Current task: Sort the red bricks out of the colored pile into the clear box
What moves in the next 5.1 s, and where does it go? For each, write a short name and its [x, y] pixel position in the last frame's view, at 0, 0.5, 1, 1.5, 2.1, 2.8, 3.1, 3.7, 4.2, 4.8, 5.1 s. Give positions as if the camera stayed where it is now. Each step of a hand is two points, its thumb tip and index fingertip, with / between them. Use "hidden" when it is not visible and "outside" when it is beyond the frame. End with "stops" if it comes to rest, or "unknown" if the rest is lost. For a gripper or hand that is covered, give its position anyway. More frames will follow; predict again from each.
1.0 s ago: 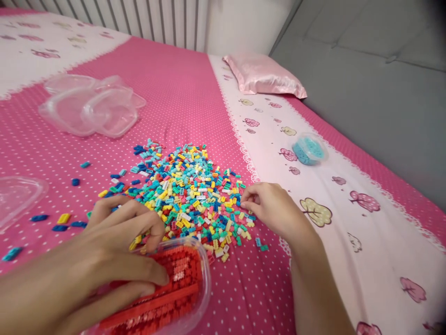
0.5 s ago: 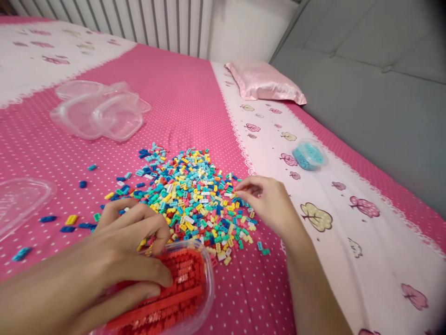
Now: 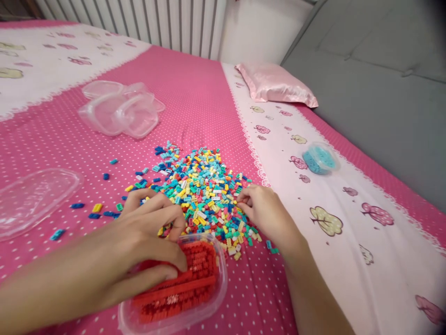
small red brick: hidden [247, 214] [227, 227] [194, 248] [191, 251] [189, 253] hidden hidden hidden hidden hidden
left hand: [179, 263]/[181, 274] [183, 270]/[182, 278] [194, 255]/[190, 257] [190, 249]/[188, 250] [189, 248]/[195, 250] [187, 239]/[189, 251] [188, 244]/[203, 252] [189, 247]/[194, 252] [156, 240]/[170, 240] [129, 273]/[139, 291] [134, 274]/[141, 290]
right hand: [243, 204]/[238, 206] [243, 212]/[244, 212] [191, 248]/[190, 253] [190, 250]/[185, 240] [189, 250]/[198, 222] [184, 241]/[211, 220] [183, 244]/[215, 222] [192, 245]/[213, 226] [208, 219]/[223, 210] [183, 213]/[181, 217] [181, 214]/[183, 216]

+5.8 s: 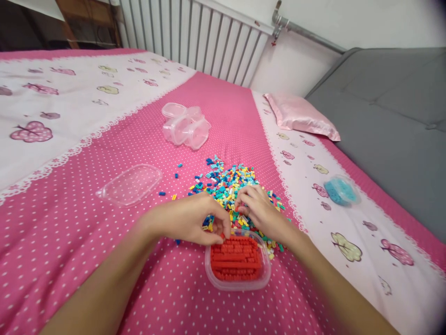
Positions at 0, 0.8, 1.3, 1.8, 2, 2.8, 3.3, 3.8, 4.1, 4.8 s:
small red bricks: hidden hidden hidden hidden hidden hidden hidden [240, 207] [254, 257] hidden
left hand: [216, 237]/[226, 245] [214, 235]/[228, 244] [213, 237]/[226, 246] [214, 238]/[226, 246] [214, 237]/[226, 246] [214, 239]/[227, 249] [214, 238]/[227, 248] [218, 237]/[231, 250] [243, 248]/[242, 258] [246, 262]/[238, 265]
right hand: [237, 206]/[236, 211] [243, 197]/[240, 195] [235, 218]/[230, 215] [238, 216]/[238, 215] [233, 208]/[235, 214] [228, 209]/[229, 210] [237, 208]/[239, 210] [241, 212]/[240, 215] [260, 257]/[261, 265] [253, 259]/[252, 262]

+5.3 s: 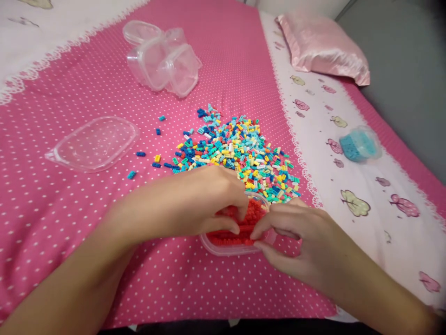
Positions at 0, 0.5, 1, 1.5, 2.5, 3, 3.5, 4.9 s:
left hand: [238, 225]/[232, 233] [231, 253]/[229, 246] [238, 237]/[234, 245] [238, 227]/[237, 240] [238, 233]/[238, 243] [232, 226]/[232, 239] [237, 239]/[233, 250] [228, 237]/[234, 252]
right hand: [262, 235]/[255, 243] [252, 234]/[248, 249] [272, 207]/[262, 205] unknown

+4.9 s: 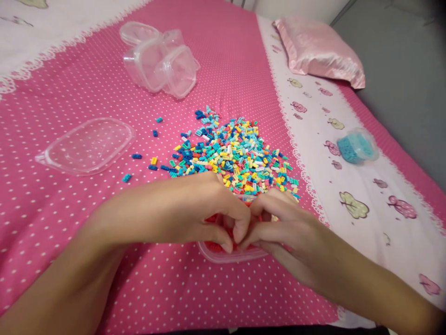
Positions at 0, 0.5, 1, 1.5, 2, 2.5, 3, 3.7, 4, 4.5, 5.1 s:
left hand: [227, 242]/[233, 259] [218, 239]/[229, 253] [219, 244]/[225, 253] [220, 242]/[224, 251] [218, 239]/[227, 251] [218, 236]/[228, 250] [218, 238]/[224, 250] [218, 246]/[222, 261] [218, 247]/[222, 260] [230, 244]/[231, 258] [233, 248]/[234, 262]
right hand: [251, 232]/[230, 250] [232, 237]/[224, 243] [235, 227]/[230, 240] [240, 225]/[227, 239] [240, 235]/[237, 256] [239, 245]/[231, 258] [240, 242]/[235, 259] [239, 243]/[233, 252] [242, 235]/[235, 250] [254, 226]/[250, 242] [258, 235]/[256, 251]

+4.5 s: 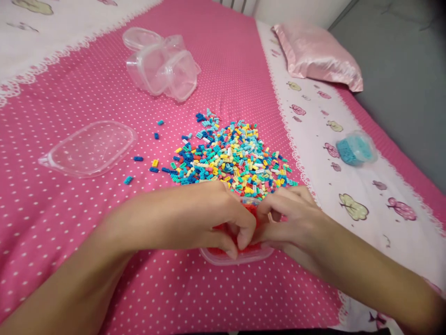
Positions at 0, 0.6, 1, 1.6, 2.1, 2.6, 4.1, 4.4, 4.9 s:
left hand: [231, 246]/[232, 260] [234, 250]/[235, 263] [233, 252]/[234, 263] [230, 249]/[233, 264] [232, 251]/[234, 263] [232, 249]/[234, 263] [247, 236]/[243, 238] [250, 231]/[242, 234] [246, 231]/[242, 232]
right hand: [255, 228]/[251, 244] [258, 237]/[257, 253] [255, 233]/[257, 258] [253, 233]/[258, 258] [254, 236]/[254, 258] [259, 230]/[256, 251] [294, 196]/[287, 193] [266, 194]/[257, 188] [258, 195]/[254, 195]

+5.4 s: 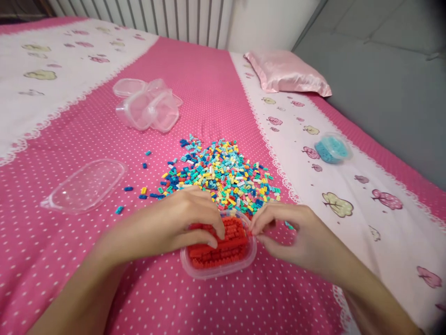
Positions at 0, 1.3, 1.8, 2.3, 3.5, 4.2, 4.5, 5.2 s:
left hand: [223, 244]/[219, 249] [219, 243]/[217, 254] [211, 226]/[212, 230] [202, 220]/[204, 222] [206, 224]/[209, 227] [225, 224]/[226, 223] [224, 214]/[219, 211] [202, 220]/[212, 220]
right hand: [261, 234]/[254, 237] [256, 245]/[235, 251] [230, 245]/[217, 261] [220, 246]/[206, 270] [247, 227]/[233, 228] [311, 178]/[306, 178] [298, 172]/[297, 167] [239, 271]/[236, 244]

